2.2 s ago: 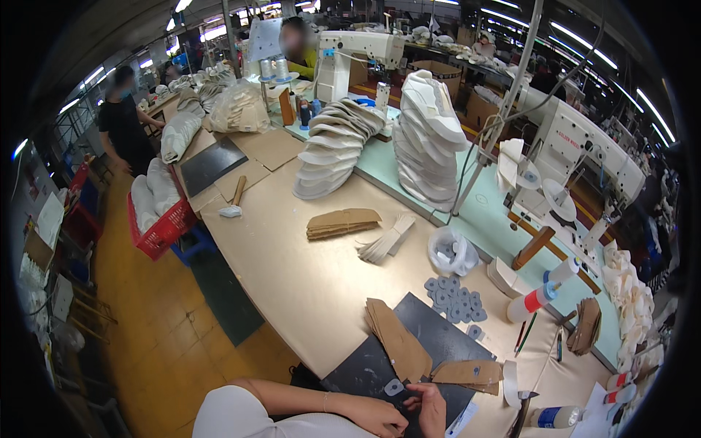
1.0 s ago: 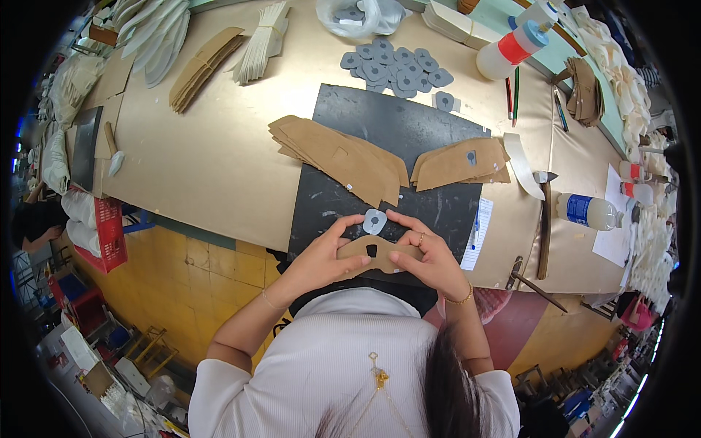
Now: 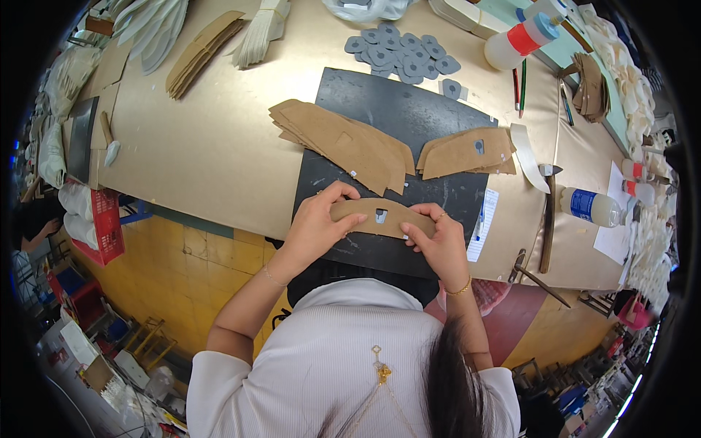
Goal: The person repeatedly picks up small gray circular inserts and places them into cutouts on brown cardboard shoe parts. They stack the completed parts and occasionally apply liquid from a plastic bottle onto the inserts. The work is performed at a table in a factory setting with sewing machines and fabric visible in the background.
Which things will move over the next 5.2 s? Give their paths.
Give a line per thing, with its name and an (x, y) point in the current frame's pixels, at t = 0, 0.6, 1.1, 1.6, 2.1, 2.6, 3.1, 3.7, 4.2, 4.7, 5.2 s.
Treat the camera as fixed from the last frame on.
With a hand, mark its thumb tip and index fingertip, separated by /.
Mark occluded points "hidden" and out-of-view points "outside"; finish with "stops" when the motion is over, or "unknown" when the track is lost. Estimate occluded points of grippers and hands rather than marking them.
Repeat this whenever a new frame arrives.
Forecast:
brown shoe part with cutout: (382, 217) (381, 214) (381, 215) (381, 215) (379, 213) (380, 214) (377, 213) (472, 149) stops
brown shoe part with cutout: (345, 142) (345, 142) (345, 142) (345, 142) (345, 142) (345, 142) (355, 148) (356, 130) (345, 162) (397, 252) (395, 228)
small gray insert: (381, 216) (381, 216) (381, 216) (381, 216) (378, 213) (379, 212) (379, 209) (478, 145) stops
stack of brown shoe parts: (342, 145) (342, 145) (342, 145) (342, 145) (342, 145) (342, 145) (355, 151) (354, 137) (341, 145) stops
left hand: (362, 215)/(353, 199) (361, 213)/(353, 198) (361, 215)/(352, 198) (360, 213)/(352, 198) (360, 231)/(374, 219) (350, 236)/(370, 226) (325, 130)/(334, 110) (318, 133)/(313, 125) (324, 181)/(325, 174) (405, 249)/(396, 240) (376, 242)/(369, 234)
right hand: (404, 224)/(409, 215) (402, 223)/(409, 212) (402, 222)/(409, 211) (402, 223)/(408, 207) (400, 229)/(384, 205) (396, 223)/(397, 199) (408, 213)/(407, 205) (465, 96)/(465, 83) (452, 92)/(455, 82) (452, 92)/(453, 82) (446, 94)/(453, 82)

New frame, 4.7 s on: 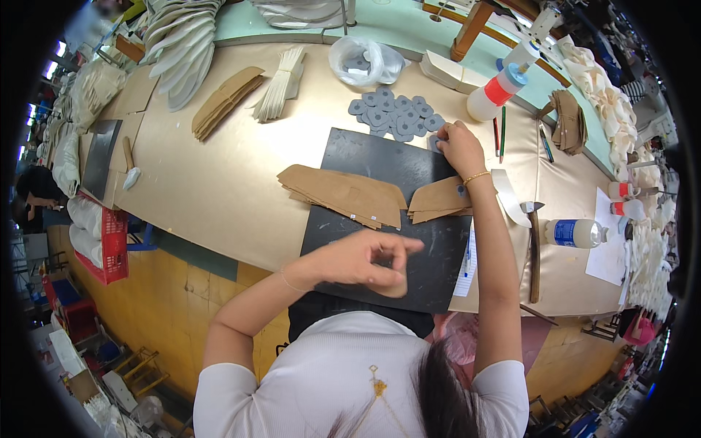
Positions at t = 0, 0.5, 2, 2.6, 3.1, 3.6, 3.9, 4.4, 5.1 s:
brown shoe part with cutout: (391, 285) (390, 268) (394, 300) (388, 278) (390, 263) stops
small gray insert: (436, 143) (437, 143) (388, 262) stops
left hand: (397, 281)/(390, 273) (373, 280)/(367, 273) (377, 303)/(381, 294) (372, 276)/(369, 266) (373, 259)/(368, 248) stops
right hand: (441, 146)/(442, 137) (436, 148)/(442, 136) (406, 299)/(408, 299) (409, 280)/(410, 278) (410, 271)/(414, 267) (410, 270)/(414, 266) unknown

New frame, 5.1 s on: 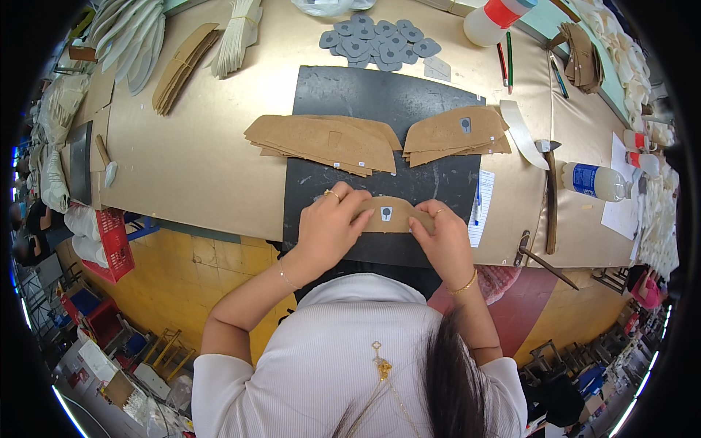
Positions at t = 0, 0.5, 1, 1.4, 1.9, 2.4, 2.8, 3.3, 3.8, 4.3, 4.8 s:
brown shoe part with cutout: (387, 215) (385, 214) (387, 213) (371, 211) (460, 128) stops
brown shoe part with cutout: (324, 136) (324, 136) (324, 136) (324, 136) (328, 139) (329, 139) (328, 137) (335, 161) (419, 293) (382, 296) (375, 284)
small gray insert: (386, 214) (386, 214) (386, 214) (382, 214) (472, 126) stops
small gray insert: hidden hidden hidden hidden hidden (390, 42) (407, 49) (302, 113) (311, 130) (388, 212) (387, 212)
left hand: (367, 213)/(365, 199) (369, 236)/(383, 223) (370, 234)/(383, 224) (317, 144)/(317, 121) (299, 137)/(290, 125) (303, 137)/(286, 124) (303, 140)/(291, 129) (347, 173)/(345, 163) (395, 297)/(388, 287) (371, 296)/(384, 290) (379, 293)/(389, 279)
right hand: (413, 221)/(418, 209) (412, 226)/(394, 203) (405, 223)/(397, 196) (406, 220)/(410, 212) (479, 106)/(481, 89) (397, 59)/(388, 46) (408, 64)/(405, 52) (305, 115)/(306, 108) (315, 134)/(319, 122) (389, 208)/(386, 197) (387, 261)/(379, 233)

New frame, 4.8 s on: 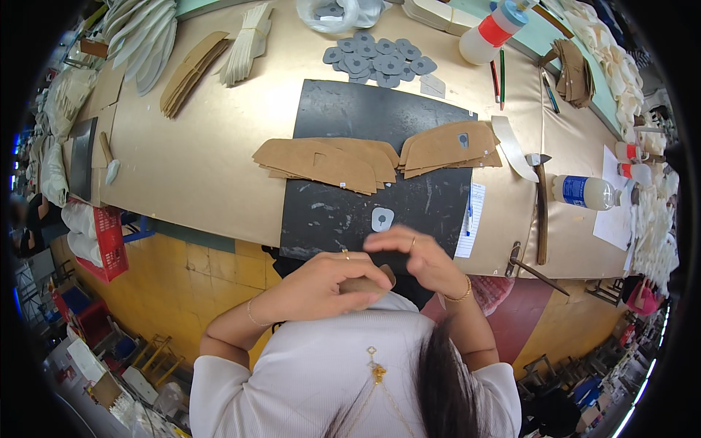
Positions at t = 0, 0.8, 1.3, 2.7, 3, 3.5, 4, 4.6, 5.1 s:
brown shoe part with cutout: (369, 283) (384, 221) (385, 221) (385, 221) (385, 221) (384, 221) (380, 219) (372, 218) (450, 149)
small gray insert: (382, 219) (382, 219) (382, 219) (382, 219) (382, 219) (382, 219) (382, 221) (383, 220) (457, 150)
left hand: (372, 296)/(382, 283) (367, 225)/(362, 213) (367, 224)/(364, 214) (367, 225)/(364, 215) (368, 226)/(364, 215) (365, 227)/(363, 215) (367, 241)/(379, 234) (326, 190)/(334, 172) (280, 141)/(277, 145)
right hand: (380, 266)/(374, 240) (406, 228)/(411, 230) unknown

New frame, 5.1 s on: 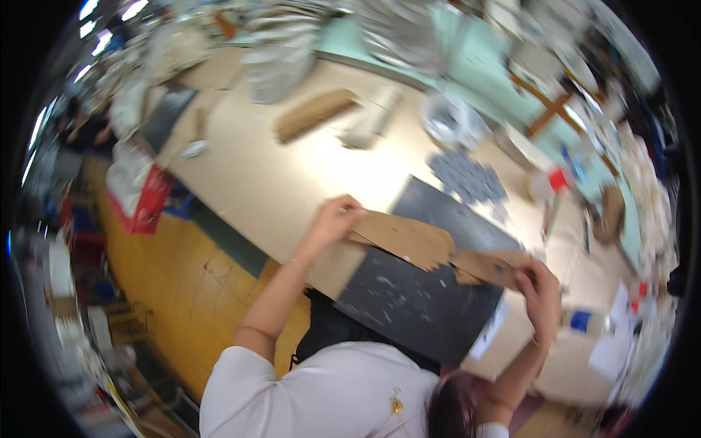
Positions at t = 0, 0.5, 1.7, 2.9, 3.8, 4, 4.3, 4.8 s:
brown shoe part with cutout: (389, 233) (375, 241) (435, 315) (424, 305) (406, 332) (409, 355) (407, 350) (415, 304)
small gray insert: hidden hidden hidden (466, 168) (432, 276) (417, 293) stops
stack of brown shoe parts: (400, 238) (406, 238) (399, 198) stops
left hand: (365, 212)/(361, 214) (372, 217)/(378, 226) (360, 189)/(357, 184) (415, 305)/(412, 294) (409, 346)/(405, 337) (406, 366)/(405, 357) (403, 362)/(408, 350) (397, 301)/(397, 290)
right hand: (519, 275)/(520, 269) (385, 244)/(375, 222) (429, 303)/(420, 295) (464, 175)/(463, 163) (435, 271)/(433, 262) (419, 290)/(421, 282) (416, 302)/(420, 287) (436, 313)/(436, 311)

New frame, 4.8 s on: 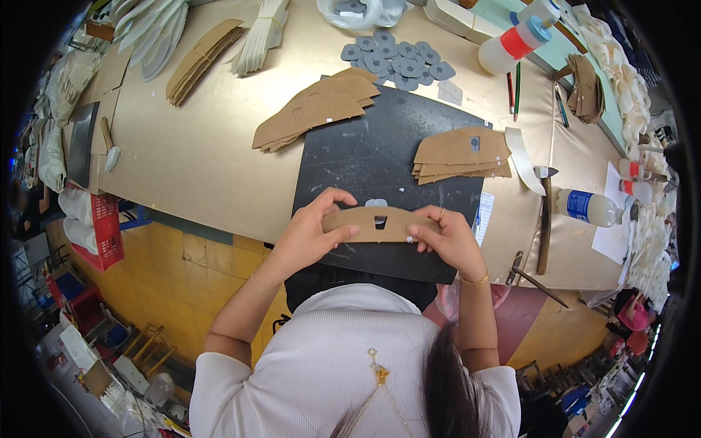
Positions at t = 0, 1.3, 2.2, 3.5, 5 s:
brown shoe part with cutout: (380, 223) (376, 214) (376, 214) (375, 218) (446, 141)
brown shoe part with cutout: (306, 114) (306, 114) (306, 114) (306, 114) (374, 223)
left hand: (356, 226)/(352, 214) (355, 221)/(348, 216) (354, 221)/(348, 214) (346, 239)/(372, 235) (387, 195)/(378, 189)
right hand: (408, 227)/(408, 224) (401, 217)/(409, 212) (402, 217)/(408, 211) (398, 217)/(391, 195) (411, 70)/(395, 61)

